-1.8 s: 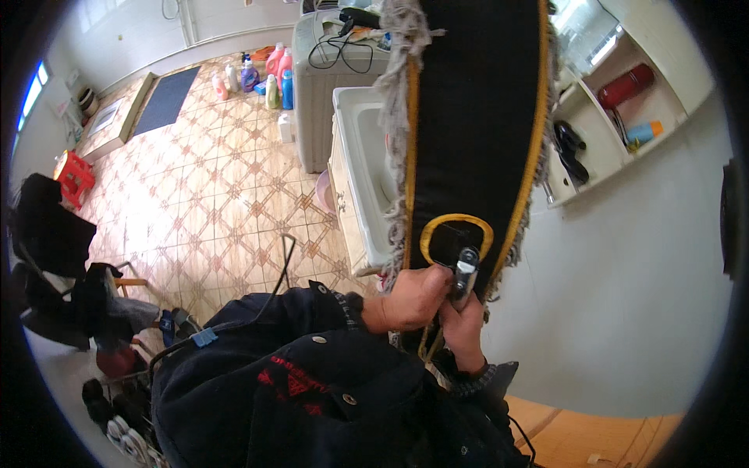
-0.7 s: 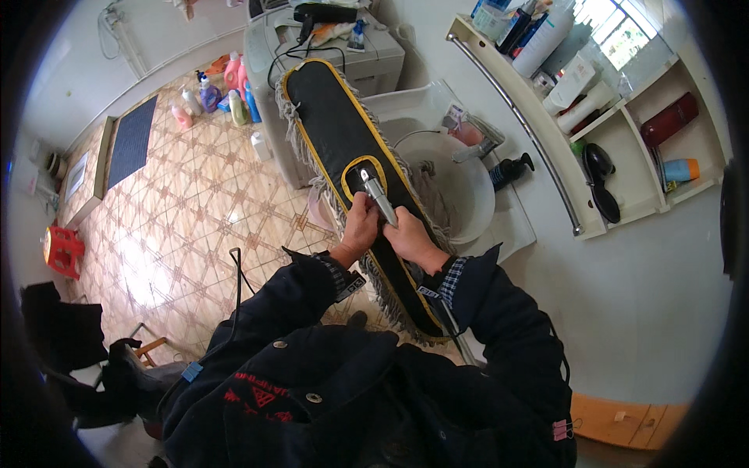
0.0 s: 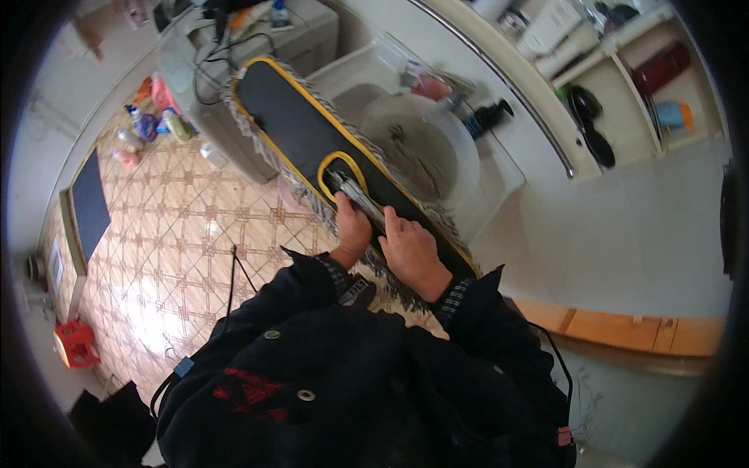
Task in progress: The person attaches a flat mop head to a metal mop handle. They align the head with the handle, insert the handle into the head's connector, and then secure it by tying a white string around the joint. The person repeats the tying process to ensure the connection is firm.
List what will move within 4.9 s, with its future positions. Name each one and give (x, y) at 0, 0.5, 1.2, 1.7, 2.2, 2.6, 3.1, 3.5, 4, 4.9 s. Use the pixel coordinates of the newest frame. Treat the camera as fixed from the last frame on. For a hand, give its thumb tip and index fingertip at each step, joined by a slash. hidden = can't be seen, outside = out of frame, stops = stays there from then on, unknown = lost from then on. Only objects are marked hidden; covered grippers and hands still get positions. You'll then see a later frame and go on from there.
black flat mop head with yellow trim and gray fringe: (337, 166) (355, 178) (349, 169) (342, 162) (341, 152) (334, 157) (331, 151) (330, 155) (329, 153) (338, 175)
long metal mop handle with teal tip: (435, 275) (439, 289) (594, 266) outside hidden outside outside outside outside (334, 108)
left hand: (354, 202)/(351, 193) (348, 205)/(346, 194) (359, 198)/(358, 189) (364, 198)/(359, 195) (366, 199)/(361, 196) (368, 199)/(363, 195) (371, 200)/(365, 197) (376, 203)/(368, 197) (375, 202)/(370, 198) (365, 209)/(362, 206)
right hand: (385, 237)/(392, 222) (455, 322)/(455, 313) (580, 265)/(598, 242) outside outside outside outside outside outside (379, 213)/(372, 201)

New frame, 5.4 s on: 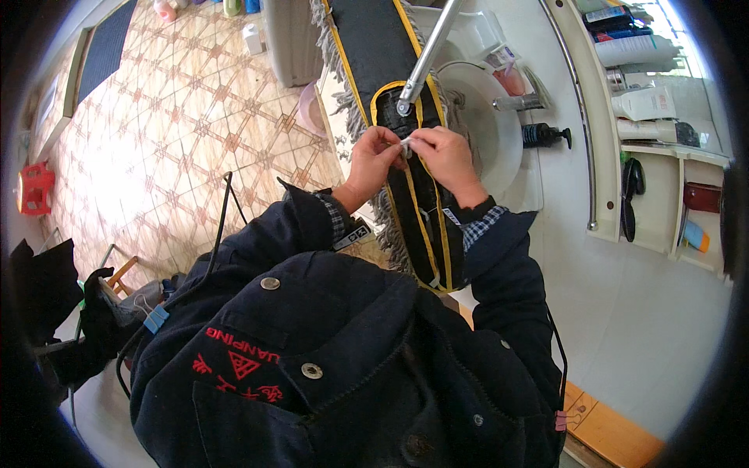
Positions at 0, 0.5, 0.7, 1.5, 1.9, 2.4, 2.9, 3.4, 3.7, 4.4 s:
white tie string: (406, 144) (415, 141) (418, 137) (411, 130) (417, 134) (417, 133) (413, 131) (413, 138) (418, 139) (419, 135)
left hand: (398, 148)/(395, 139) (409, 151)/(408, 145) (411, 148)/(409, 145) (412, 146)/(410, 142) (411, 144)/(410, 142) (411, 141)/(409, 140) (408, 141)/(406, 138) (397, 137)/(401, 138) (401, 150)/(404, 152) (408, 132)/(412, 137)
right hand: (414, 142)/(414, 137) (423, 137)/(422, 135) (424, 134)/(421, 125) (413, 138)/(418, 137) (417, 143)/(423, 140) (425, 135)/(427, 135) (425, 134)/(426, 130) (428, 127)/(426, 128) (441, 121)/(437, 123) (443, 123)/(440, 124)

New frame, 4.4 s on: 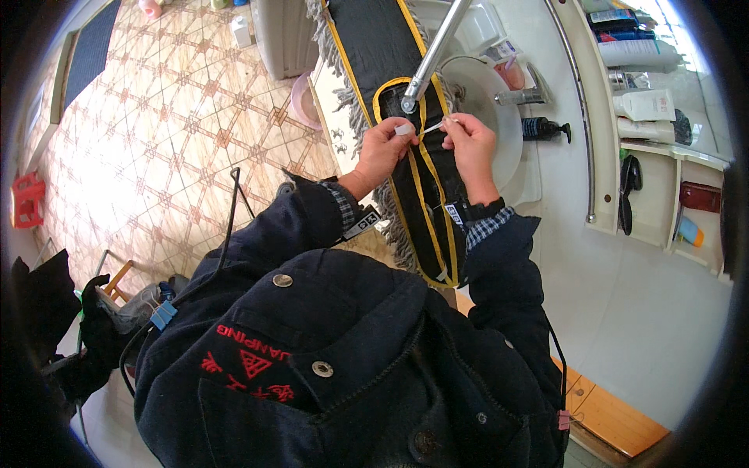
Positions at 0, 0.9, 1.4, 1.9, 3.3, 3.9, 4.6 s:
left hand: (412, 129)/(415, 133) (416, 138)/(418, 136) (415, 137)/(417, 136) (414, 141)/(409, 137) (411, 139)/(410, 134) (412, 138)/(406, 127) (399, 160)/(398, 161)
right hand: (447, 119)/(443, 120) (427, 133)/(415, 113) (443, 136)/(441, 130) (440, 162)/(442, 166) (419, 131)/(414, 129) (419, 134)/(419, 131) (421, 132)/(426, 133)

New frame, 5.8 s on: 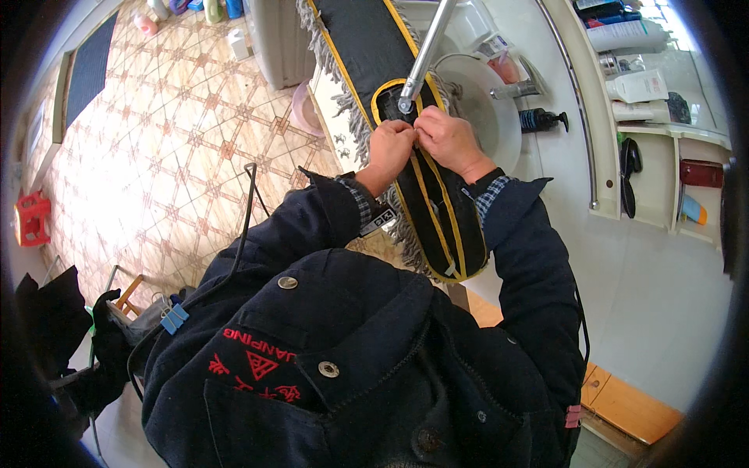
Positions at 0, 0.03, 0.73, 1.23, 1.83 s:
white tie string: (414, 130) (414, 130) (408, 147) stops
left hand: (413, 132)/(413, 133) (413, 133)/(413, 135) (431, 203)/(422, 196) (420, 210)/(414, 202) (425, 205)/(428, 198)
right hand: (418, 131)/(420, 127) (418, 130)/(419, 127) (445, 225)/(448, 227) (457, 217)/(462, 213) (464, 212)/(467, 207)

